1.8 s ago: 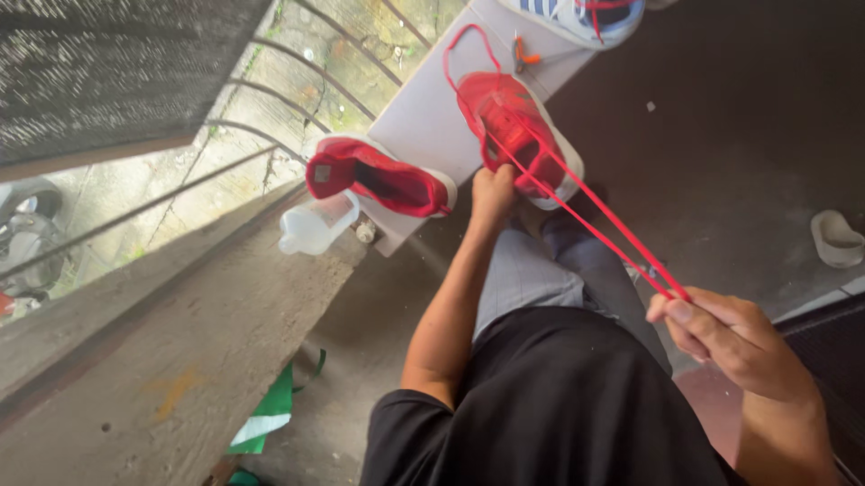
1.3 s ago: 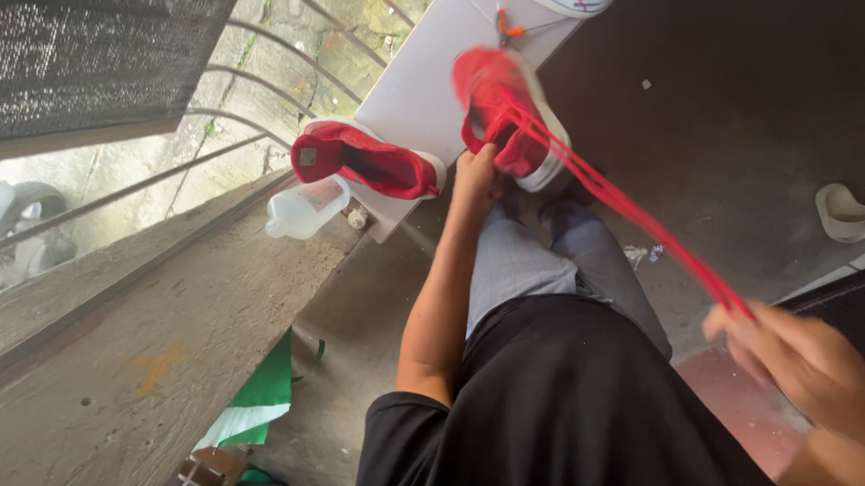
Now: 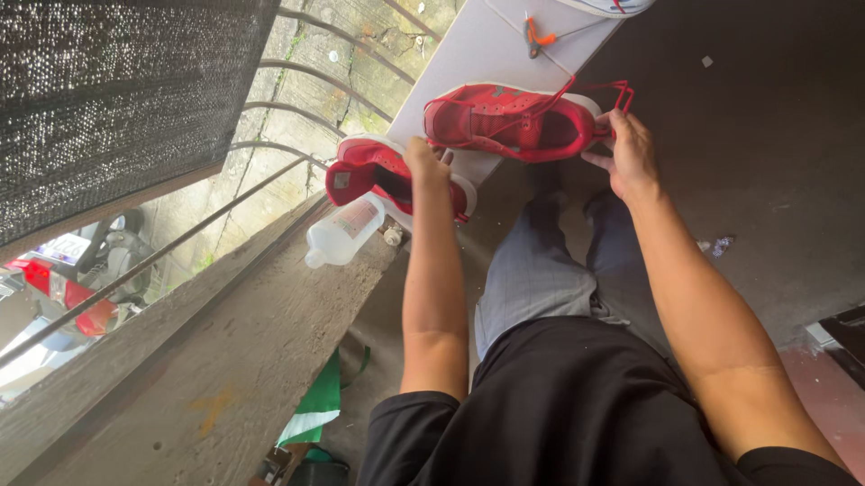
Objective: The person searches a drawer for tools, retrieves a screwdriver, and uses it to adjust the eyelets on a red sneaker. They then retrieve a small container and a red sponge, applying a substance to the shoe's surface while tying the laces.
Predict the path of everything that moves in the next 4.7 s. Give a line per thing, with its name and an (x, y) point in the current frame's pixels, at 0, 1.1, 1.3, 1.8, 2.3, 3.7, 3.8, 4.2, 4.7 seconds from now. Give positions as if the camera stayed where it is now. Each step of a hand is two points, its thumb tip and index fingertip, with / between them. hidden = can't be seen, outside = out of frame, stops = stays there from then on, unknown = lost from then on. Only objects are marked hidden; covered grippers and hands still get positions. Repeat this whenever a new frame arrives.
red sneaker: (511, 121) (496, 126) (493, 124) (451, 117) (628, 65) hidden hidden hidden hidden
red shoelace: (601, 89) (686, 177) (690, 185) (616, 181) outside hidden hidden hidden hidden
left hand: (423, 132)/(431, 130) (474, 115)/(433, 84) (466, 112)/(429, 79) (418, 87)/(394, 57) (694, 163)/(708, 144) outside outside outside unknown
right hand: (618, 110)/(603, 120) (855, 240)/(832, 241) (840, 249)/(818, 252) (670, 238)/(657, 239) (748, 222)/(758, 186) outside outside outside unknown

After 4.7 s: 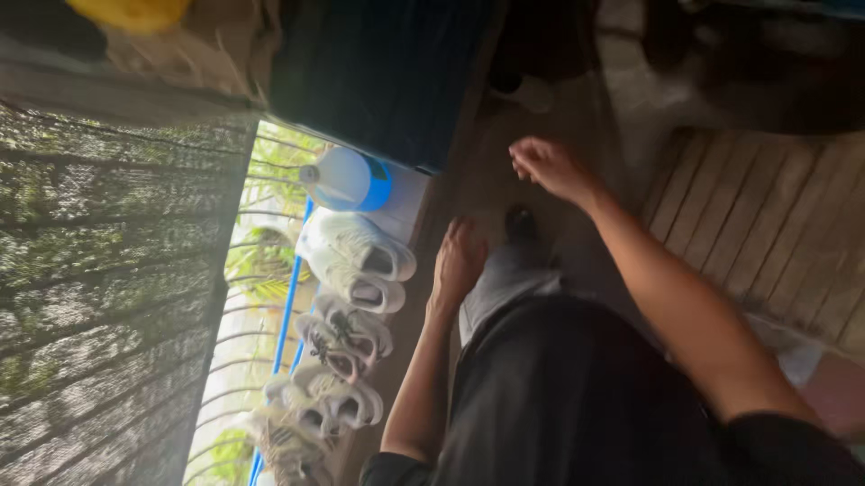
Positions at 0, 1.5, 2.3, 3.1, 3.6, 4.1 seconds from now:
left hand: (484, 244)/(471, 223) (518, 58)/(477, 77) outside outside outside outside
right hand: (518, 157)/(510, 160) outside outside outside outside outside

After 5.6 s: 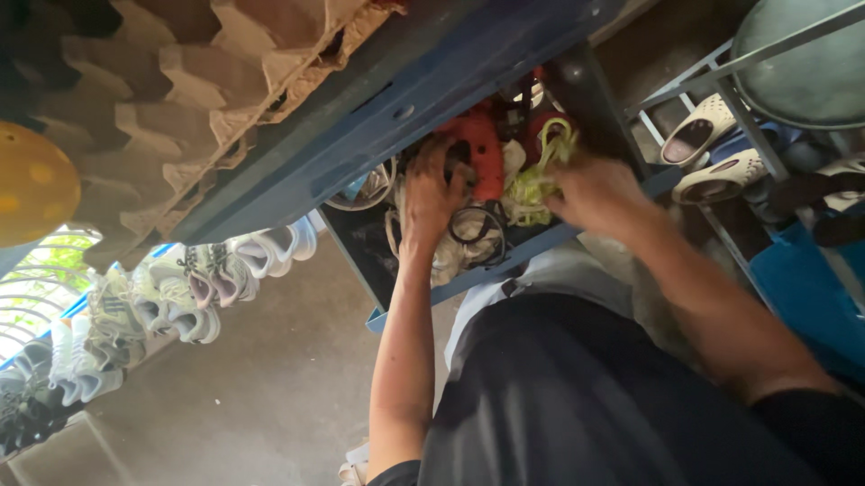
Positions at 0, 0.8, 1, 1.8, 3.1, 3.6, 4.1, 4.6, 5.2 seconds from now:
beige cloth bag: (453, 236) (436, 216) (433, 219) (439, 226) (413, 228) (430, 226) (445, 186) (488, 155) (489, 158)
red corded power drill: (480, 146) (460, 141) stops
yellow-green rope bundle: (541, 175) (514, 149) (508, 163) (517, 108) (521, 100) (494, 138) stops
black plastic-wrapped packet: (372, 254) (372, 254) (372, 254) (372, 254) (372, 254) (372, 254) (372, 254) (361, 262) (277, 337)
left hand: (459, 169)/(449, 137) (486, 249)/(417, 202) (455, 249)/(415, 220) (397, 228)/(382, 219) (335, 225)/(328, 218) (366, 243)/(356, 232) (437, 231)/(424, 212) (361, 283)/(316, 271) (249, 365)/(229, 363)
right hand: (547, 199)/(546, 174) (518, 101)/(517, 80) (488, 93)/(477, 75) (519, 100)/(529, 92) (531, 154)/(527, 145) (479, 256)/(469, 208) (476, 232)/(470, 198) (464, 190)/(474, 184) (461, 190)/(468, 184)

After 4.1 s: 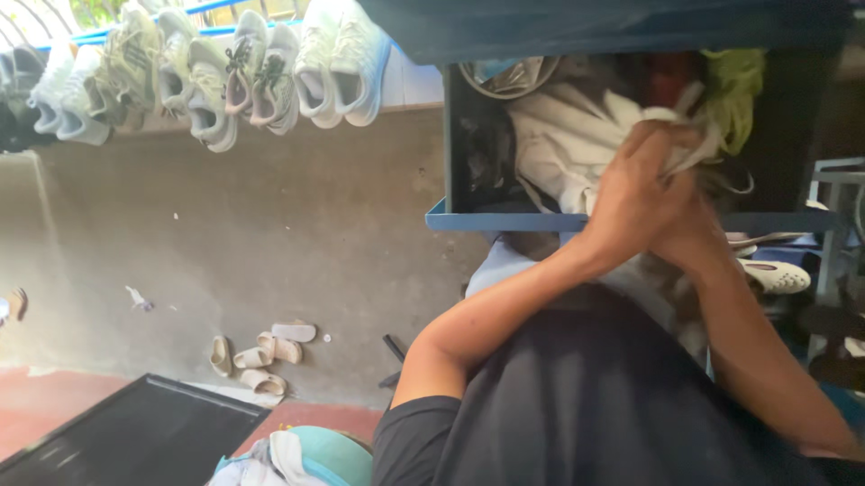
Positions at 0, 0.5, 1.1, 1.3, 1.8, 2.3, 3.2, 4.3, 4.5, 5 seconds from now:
beige cloth bag: (595, 149) (650, 146) (637, 151) (625, 156) (614, 148) (596, 157) (709, 88) stops
black plastic-wrapped packet: (484, 151) (506, 164) (392, 181) (350, 193) (364, 218) (354, 202) (404, 174) (442, 145) (453, 150) (407, 202)
translucent plastic tub with a blue packet: (507, 73) (507, 73) (507, 73) (507, 73) (507, 73) (507, 73) (580, 167) (702, 218) (704, 212) (623, 198)
left hand: (680, 171)/(688, 144) (513, 181)/(484, 140) (371, 188)/(352, 173) (320, 202)/(305, 184) (330, 231)/(324, 212) (317, 222)/(314, 207) (371, 193)/(369, 175) (396, 146)/(419, 117) (401, 142)/(415, 122) (359, 219)/(371, 199)
right hand: (629, 206)/(648, 170) (700, 153)/(709, 154) (686, 152)/(696, 151) (656, 173)/(687, 144) (514, 192)/(515, 157) (567, 170)/(572, 127) (613, 192)/(614, 163) (733, 264)/(718, 248) (741, 258)/(726, 244) (660, 247)/(648, 228)

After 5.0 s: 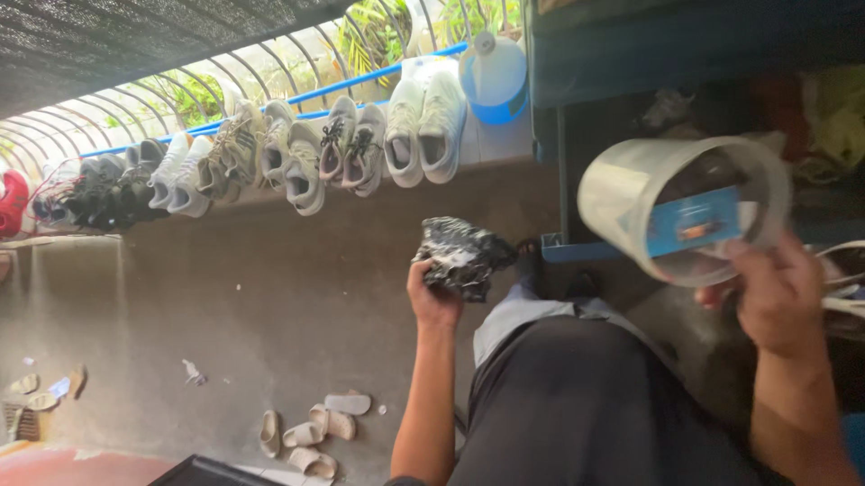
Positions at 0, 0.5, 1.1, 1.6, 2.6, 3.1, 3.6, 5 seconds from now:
black plastic-wrapped packet: (464, 257) (420, 216) outside outside outside hidden hidden hidden
translucent plastic tub with a blue packet: (685, 209) (620, 186) outside hidden hidden outside hidden hidden
yellow perforated ball: outside outside outside outside outside outside outside (470, 112)
left hand: (428, 264)/(437, 246) (386, 221)/(393, 192) outside outside outside unknown
right hand: (733, 249)/(716, 235) (682, 203)/(658, 175) outside outside outside (841, 142)/(838, 124) outside (601, 217)/(623, 196)

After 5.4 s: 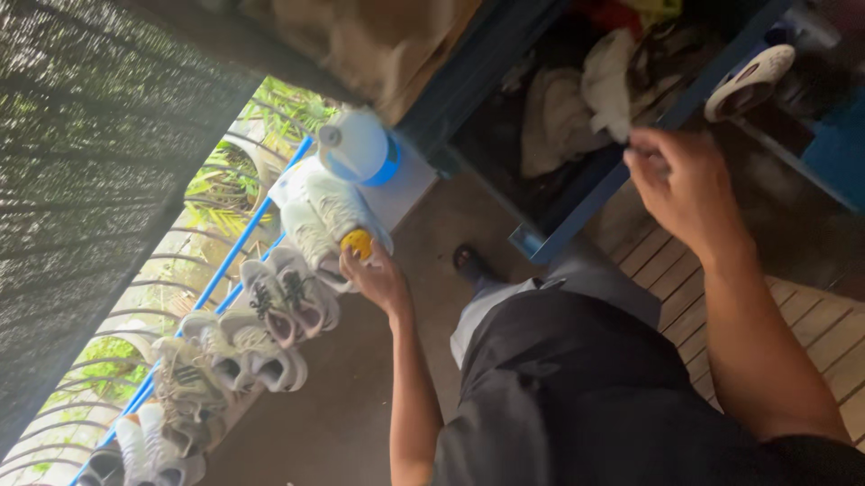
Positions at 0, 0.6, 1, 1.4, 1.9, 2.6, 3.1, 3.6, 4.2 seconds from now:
beige cloth bag: (574, 108) (527, 86) (546, 43) (523, 95) (520, 86) (541, 78) (519, 82) (497, 138) (519, 115)
yellow perforated ball: (357, 244) (404, 173) stops
left hand: (376, 243)/(351, 246) (556, 97)/(529, 106) (502, 111)/(504, 107) (489, 127)/(476, 130) (510, 123)/(493, 126) (515, 101)/(501, 102) (543, 114)/(532, 114) (489, 154)/(456, 159) (533, 161)/(500, 141)
right hand: (627, 154)/(634, 130) (581, 9)/(579, 26) (577, 41)/(566, 16) (577, 79)/(581, 60) (539, 58)/(547, 60) (558, 58)/(551, 41) (559, 105)/(544, 94) (607, 18)/(598, 4) (557, 12)/(532, 15)

